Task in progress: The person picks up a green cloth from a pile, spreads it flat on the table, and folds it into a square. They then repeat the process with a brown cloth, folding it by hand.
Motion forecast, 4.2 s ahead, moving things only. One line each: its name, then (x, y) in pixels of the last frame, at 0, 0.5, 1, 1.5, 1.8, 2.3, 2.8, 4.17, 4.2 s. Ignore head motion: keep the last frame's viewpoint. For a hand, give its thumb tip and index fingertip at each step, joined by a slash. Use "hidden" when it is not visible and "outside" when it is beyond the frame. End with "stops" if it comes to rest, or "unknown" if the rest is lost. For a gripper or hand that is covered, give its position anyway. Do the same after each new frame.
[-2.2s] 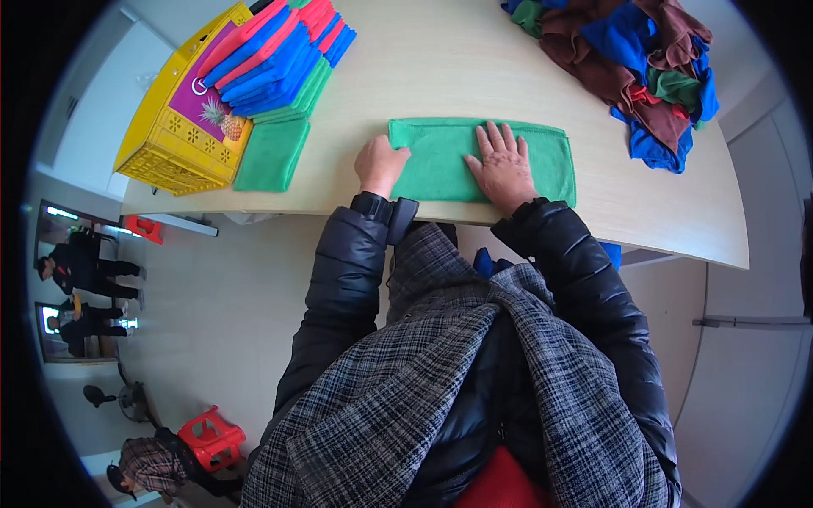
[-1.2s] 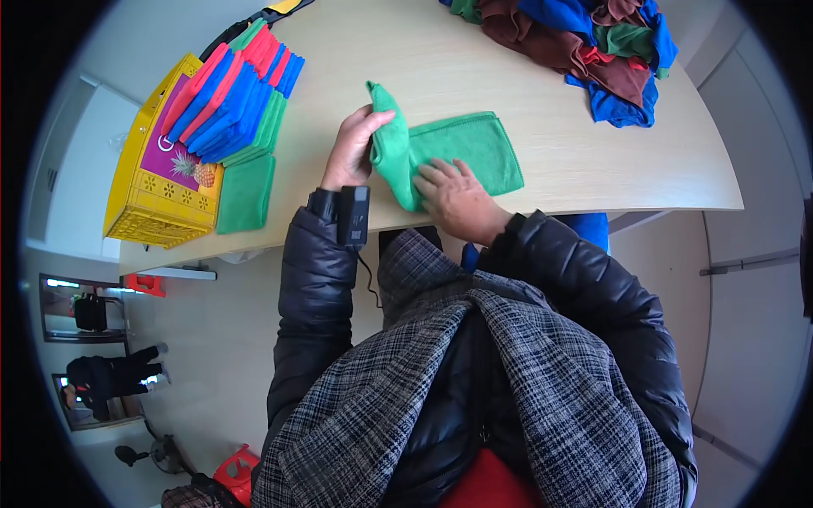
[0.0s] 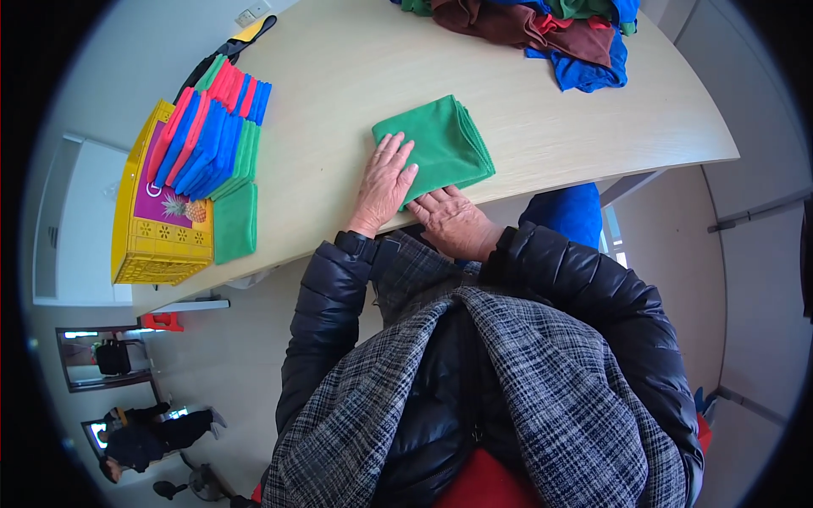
left hand: (415, 167)/(411, 145) (420, 176)/(409, 143) (432, 141)/(412, 119) (450, 185)/(422, 147) (436, 192)/(421, 165) (426, 178)/(416, 158) (414, 185)/(410, 157) (418, 195)/(410, 166) (417, 195)/(409, 166)
right hand: (427, 236)/(408, 202) (407, 168)/(405, 140) (438, 150)/(434, 120) (439, 145)/(434, 116) (448, 147)/(443, 119) (433, 151)/(428, 120) (432, 155)/(430, 122) (461, 172)/(437, 145) (467, 169)/(443, 143)

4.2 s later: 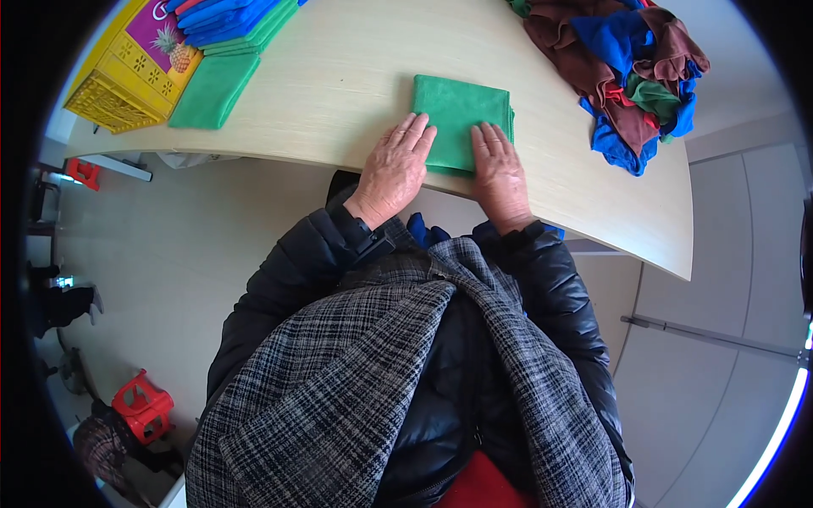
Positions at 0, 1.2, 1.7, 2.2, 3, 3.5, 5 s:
green cloth: (462, 124) (457, 124) (455, 125) (456, 124) (460, 125) (463, 124) (483, 120)
left hand: (420, 158)/(431, 127) (414, 153)/(411, 108) (436, 207)/(452, 175) (433, 201)/(437, 162) (442, 154)/(441, 118) (431, 134)/(433, 103) (454, 124)/(455, 100)
right hand: (478, 162)/(474, 127) (460, 125)/(479, 97) unknown

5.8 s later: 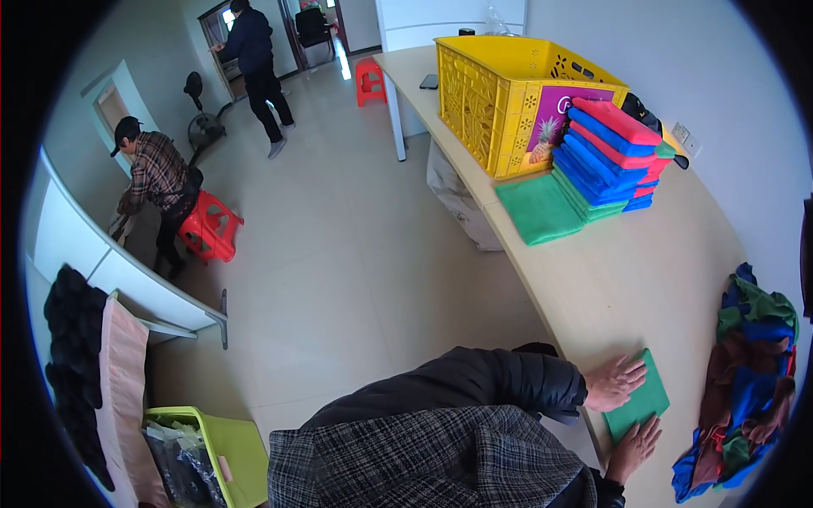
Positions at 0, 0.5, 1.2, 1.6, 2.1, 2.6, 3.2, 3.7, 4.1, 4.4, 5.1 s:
left hand: (627, 401)/(643, 378) (627, 403)/(642, 385) (623, 396)/(642, 377) (624, 392)/(642, 373) (634, 385)/(649, 364) (630, 386)/(645, 366) (624, 385)/(642, 367) (623, 387)/(641, 368) (628, 387)/(645, 366) (634, 384)/(649, 362) (626, 386)/(643, 365)
right hand: (639, 425)/(657, 416) (632, 402)/(649, 388) (639, 408)/(661, 401) (637, 387)/(657, 379) (639, 392)/(659, 386) (635, 401)/(656, 393) (638, 414)/(658, 407) (632, 377)/(651, 367) (642, 391)/(660, 385) (642, 393)/(661, 389) (629, 390)/(652, 380)

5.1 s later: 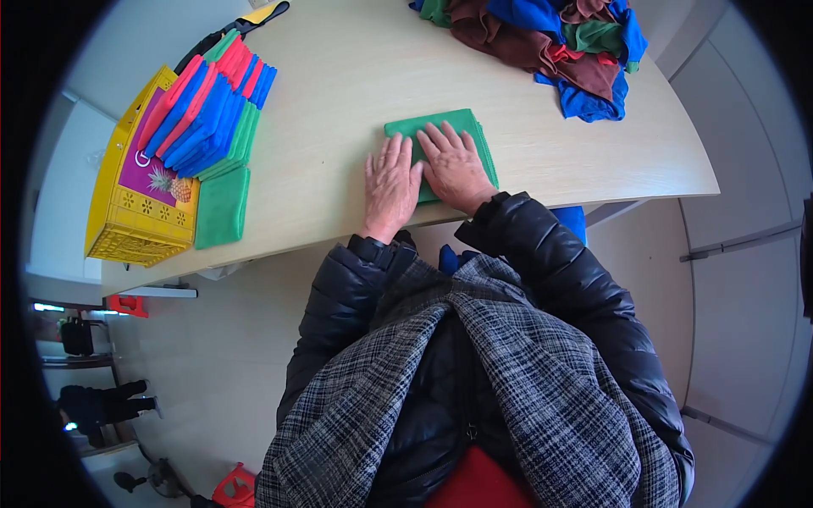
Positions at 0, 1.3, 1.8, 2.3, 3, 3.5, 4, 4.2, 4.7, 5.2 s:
green cloth: (441, 155) (425, 156) stops
left hand: (416, 166)/(402, 138) (426, 170)/(412, 147) (438, 161)/(418, 131) (402, 159)/(380, 134) (405, 170)/(387, 146) (424, 160)/(411, 133) (422, 162)/(409, 134) (410, 161)/(396, 135) (416, 164)/(403, 138) (401, 188)/(406, 161)
right hand: (423, 163)/(426, 130) (421, 157)/(427, 125) (434, 158)/(442, 127) (454, 152)/(463, 122) (449, 160)/(454, 132) (442, 148)/(446, 119) (435, 152)/(441, 122) (436, 151)/(443, 122) (420, 157)/(424, 126) (433, 158)/(446, 127)

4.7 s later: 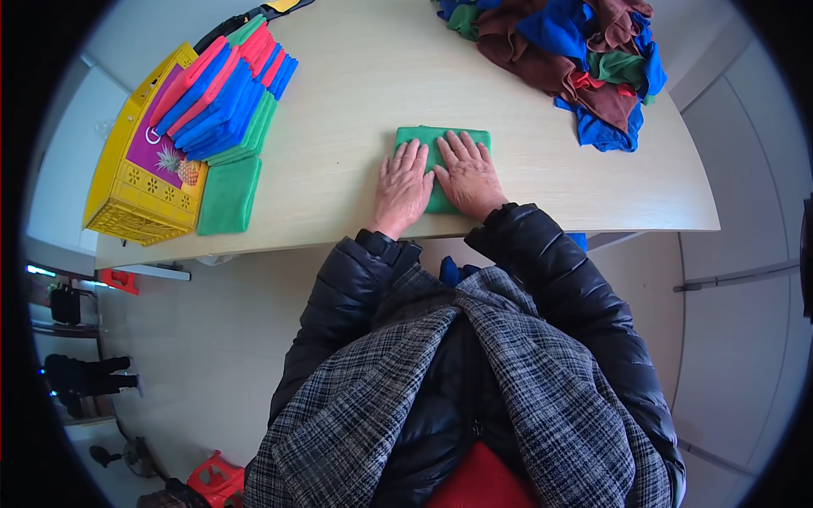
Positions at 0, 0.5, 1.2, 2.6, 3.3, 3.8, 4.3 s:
green cloth: (440, 169) (438, 173) (427, 165) (405, 181) (249, 242) (216, 201) (225, 193)
left hand: (432, 176)/(422, 148) (416, 198)/(423, 172) (413, 177)/(402, 149) (386, 205)/(369, 183) (246, 235)/(252, 221) (210, 199)/(214, 197) (216, 245)/(220, 237)
right hand: (437, 170)/(443, 139) (450, 172)/(465, 142) (414, 171)/(417, 141) (431, 172)/(437, 141) (427, 210)/(420, 181) (431, 210)/(426, 181) (436, 197)/(430, 179)

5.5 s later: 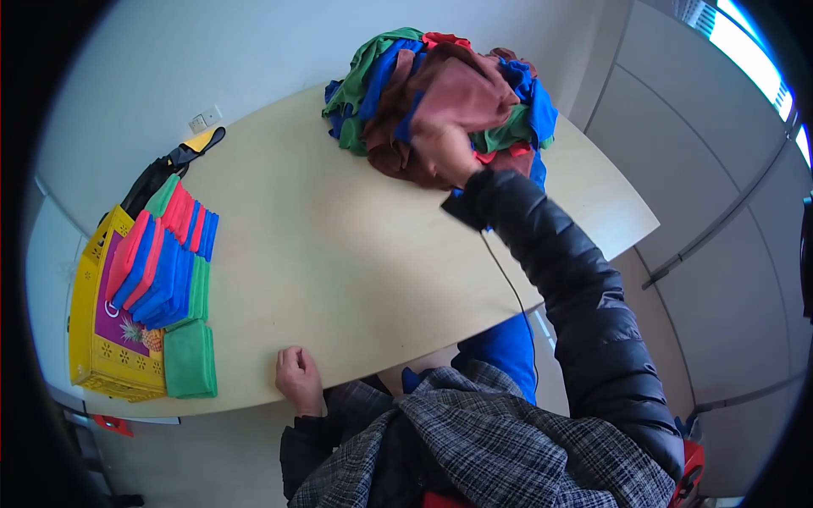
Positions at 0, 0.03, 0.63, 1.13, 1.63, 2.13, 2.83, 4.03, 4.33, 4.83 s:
brown cloth: (460, 91) (462, 108) (396, 312) (347, 334) (365, 318) (371, 309) (348, 337) (313, 354) stops
blue cloth: (408, 124) (408, 124) (408, 124) (408, 124) (406, 194) (502, 155) (497, 188) stops
left hand: (303, 352)/(303, 353) (304, 351)/(303, 352) (332, 355)/(325, 345) (273, 354)/(279, 344) (285, 356)/(283, 345) (287, 355)/(283, 344) (280, 358)/(271, 345) (226, 316)/(224, 312) (241, 321)/(235, 318) (189, 294)/(189, 287)
right hand: (417, 139)/(415, 134) (410, 161)/(406, 156) (323, 349)/(323, 346) (398, 317)/(391, 297) (434, 217)/(439, 201) (564, 129)/(564, 120) (386, 333)/(375, 311) (411, 274)/(407, 268) (440, 296)/(435, 290) (459, 306)/(455, 301)

